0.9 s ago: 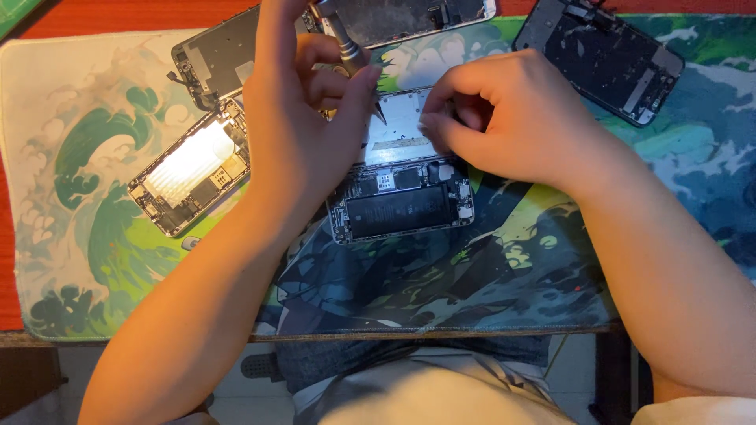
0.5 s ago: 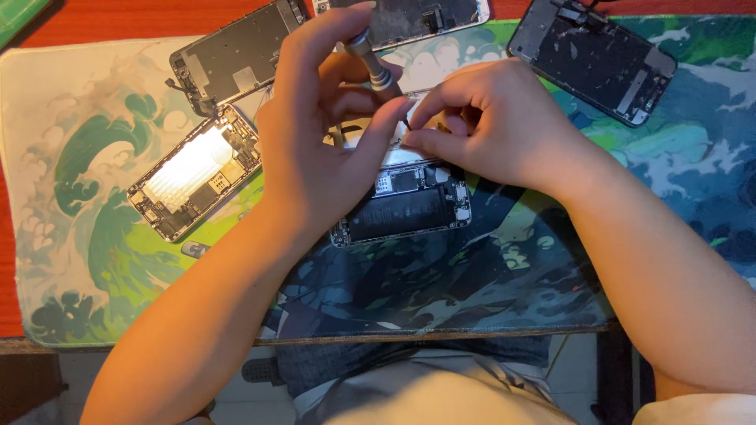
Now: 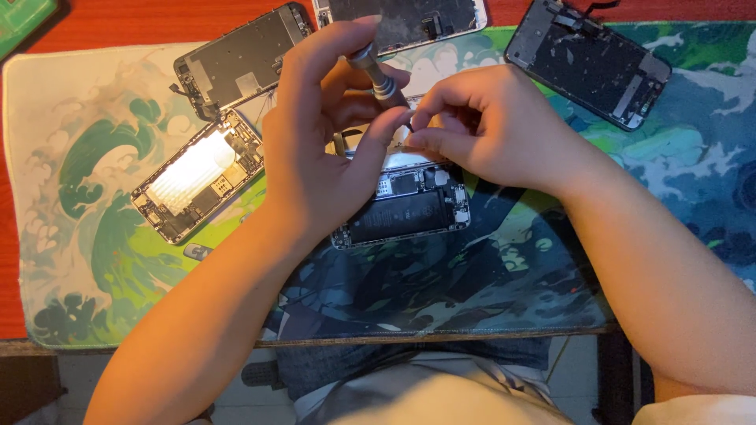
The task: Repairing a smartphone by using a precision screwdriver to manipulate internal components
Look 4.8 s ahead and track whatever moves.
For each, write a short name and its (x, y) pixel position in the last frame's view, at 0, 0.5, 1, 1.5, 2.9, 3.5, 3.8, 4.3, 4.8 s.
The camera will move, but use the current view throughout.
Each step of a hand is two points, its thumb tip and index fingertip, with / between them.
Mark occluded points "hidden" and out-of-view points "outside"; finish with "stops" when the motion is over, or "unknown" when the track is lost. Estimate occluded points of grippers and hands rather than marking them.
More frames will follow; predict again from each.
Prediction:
silver precision screwdriver: (380, 80) (374, 82) (447, 174) (458, 173) (461, 173) hidden hidden hidden (364, 67)
left hand: (404, 113)/(366, 37) (401, 106)/(358, 31) (462, 196)/(457, 146) (467, 203)/(471, 142) (469, 202)/(476, 141) (457, 210)/(504, 238) (484, 212)/(504, 234) (483, 227)/(514, 195) (376, 88)/(349, 24)
right hand: (410, 148)/(416, 137) (424, 149)/(413, 105) (465, 177)/(508, 163) (473, 169)/(505, 159) (473, 169)/(502, 159) (474, 169)/(507, 162) (476, 172)/(502, 162) (473, 169)/(506, 166) (447, 133)/(467, 129)

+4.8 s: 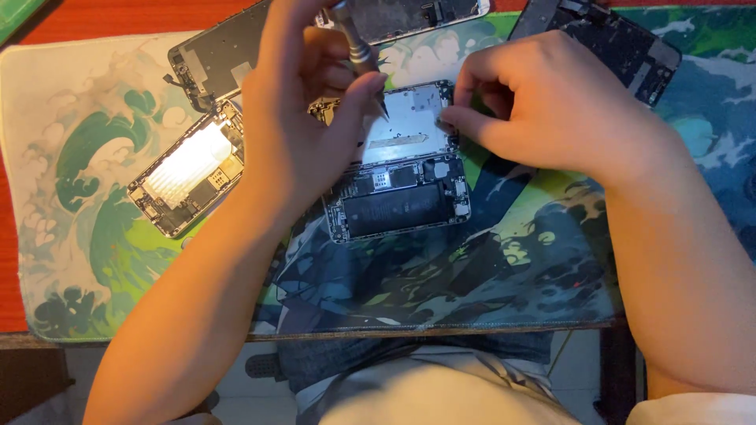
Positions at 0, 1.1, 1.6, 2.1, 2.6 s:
silver precision screwdriver: (360, 54) (366, 60) (386, 82) (380, 80) (454, 186)
left hand: (373, 76)/(344, 8) (383, 86)/(333, 8) (405, 111)/(370, 38) (403, 110)/(363, 32) (459, 202)/(469, 164)
right hand: (447, 123)/(468, 118) (409, 141)/(413, 121) (406, 134)/(414, 120) (416, 140)/(414, 113) (474, 157)/(511, 155)

